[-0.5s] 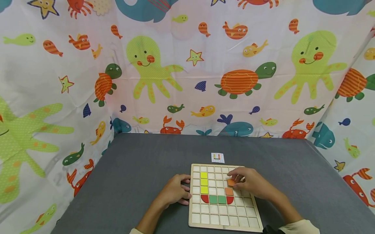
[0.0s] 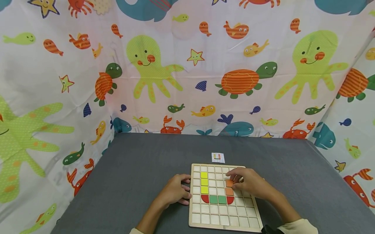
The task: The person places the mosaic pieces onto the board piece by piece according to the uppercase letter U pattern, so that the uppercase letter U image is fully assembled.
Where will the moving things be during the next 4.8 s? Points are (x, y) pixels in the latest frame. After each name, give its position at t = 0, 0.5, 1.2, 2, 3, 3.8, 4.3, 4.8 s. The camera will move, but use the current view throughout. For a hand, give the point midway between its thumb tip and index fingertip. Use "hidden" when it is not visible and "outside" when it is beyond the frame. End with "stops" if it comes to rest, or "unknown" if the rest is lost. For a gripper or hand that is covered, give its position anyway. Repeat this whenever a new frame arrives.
orange square mosaic tile: hidden hidden hidden (261, 180) (263, 182) (249, 177) (238, 174) (231, 175)
right hand: (229, 180) (229, 181) (240, 179) (256, 179) (262, 182) (248, 177) (238, 175) (231, 174)

